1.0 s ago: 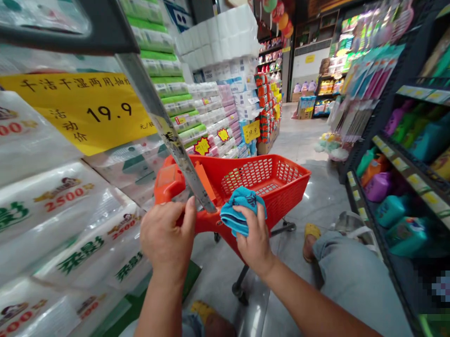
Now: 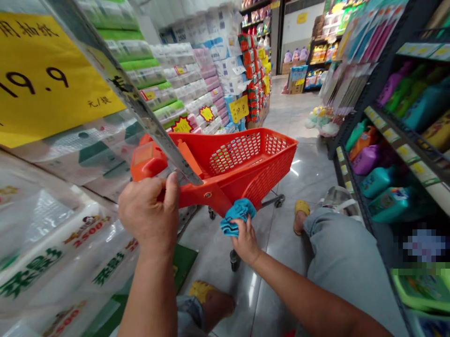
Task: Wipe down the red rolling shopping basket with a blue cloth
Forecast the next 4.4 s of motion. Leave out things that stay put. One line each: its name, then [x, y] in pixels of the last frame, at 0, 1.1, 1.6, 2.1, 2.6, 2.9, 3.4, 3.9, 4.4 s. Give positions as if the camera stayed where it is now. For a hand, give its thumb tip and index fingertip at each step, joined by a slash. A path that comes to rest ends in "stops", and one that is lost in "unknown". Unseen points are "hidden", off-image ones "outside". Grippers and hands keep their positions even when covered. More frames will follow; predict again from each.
red rolling shopping basket: [232, 170] [238, 164] [236, 157] [233, 164] [230, 168] [229, 170] [226, 175] [218, 176] [217, 179]
blue cloth: [238, 216] [255, 215] [262, 183] [262, 181] [240, 211] [274, 202] [266, 193] [250, 180] [290, 173]
left hand: [174, 175]/[167, 202] [189, 191]/[185, 190] [237, 167]/[237, 168] [228, 168]/[220, 176] [221, 175]/[214, 182] [221, 180]/[215, 187] [219, 186]/[213, 196] [219, 195]/[215, 198] [211, 201]/[210, 198]
right hand: [234, 230]/[231, 219] [257, 214]/[259, 201] [258, 191]/[260, 179] [259, 192]/[261, 181] [249, 213]/[249, 206] [271, 199]/[275, 196] [274, 192]/[278, 182] [262, 191]/[251, 177] [297, 178]/[288, 178]

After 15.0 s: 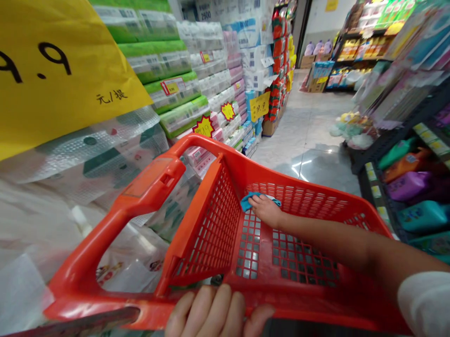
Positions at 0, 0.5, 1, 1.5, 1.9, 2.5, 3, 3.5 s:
red rolling shopping basket: hidden hidden hidden [270, 232] [273, 233] [262, 224] [248, 220] [243, 214]
blue cloth: [255, 200] [275, 210] [300, 202] [345, 216] [350, 272] [306, 318] [295, 237] [279, 178]
right hand: [250, 205]/[251, 209] [276, 214]/[280, 219] [308, 210]/[314, 219] [356, 224]/[359, 234] [371, 284]/[366, 289] outside/[334, 336] [310, 252]/[294, 256] [291, 184]/[276, 185]

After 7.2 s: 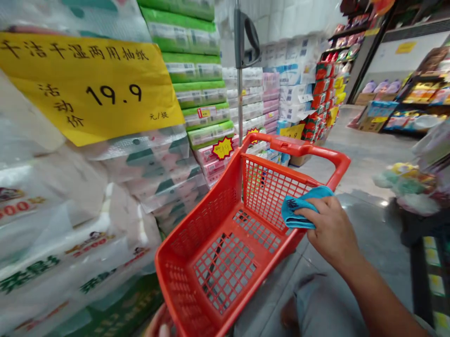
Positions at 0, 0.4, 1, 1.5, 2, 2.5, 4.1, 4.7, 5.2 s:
red rolling shopping basket: [239, 234] [244, 225] [248, 214] [243, 211] [244, 209] [247, 208] [248, 197] stops
blue cloth: [302, 208] [312, 213] [322, 230] [290, 225] [312, 241] [268, 255] hidden [299, 231] [298, 234]
right hand: [313, 222]/[294, 214] [321, 235]/[298, 217] [323, 250]/[307, 228] [280, 250]/[263, 231] [299, 261]/[292, 246] [270, 273]/[265, 253] unknown

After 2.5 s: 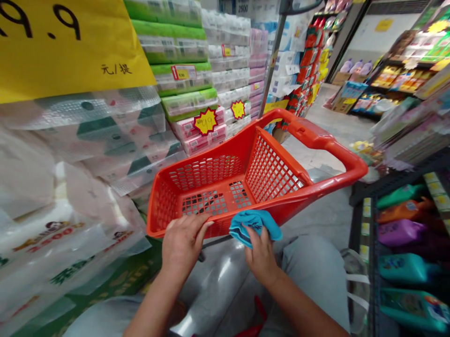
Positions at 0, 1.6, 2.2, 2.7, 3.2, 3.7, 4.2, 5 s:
red rolling shopping basket: [236, 185] [236, 175] [235, 179] [234, 178] [236, 180] [232, 184] [236, 184] [244, 190]
blue cloth: [255, 226] hidden [281, 203] [281, 205] [283, 203] [327, 187] [368, 168] [339, 143]
left hand: [211, 223]/[209, 218] [220, 210]/[218, 208] [219, 211]/[218, 206] [217, 213]/[218, 205] [219, 213]/[219, 207] [199, 210]/[201, 212] [256, 208]/[260, 200] [260, 221]/[256, 218]

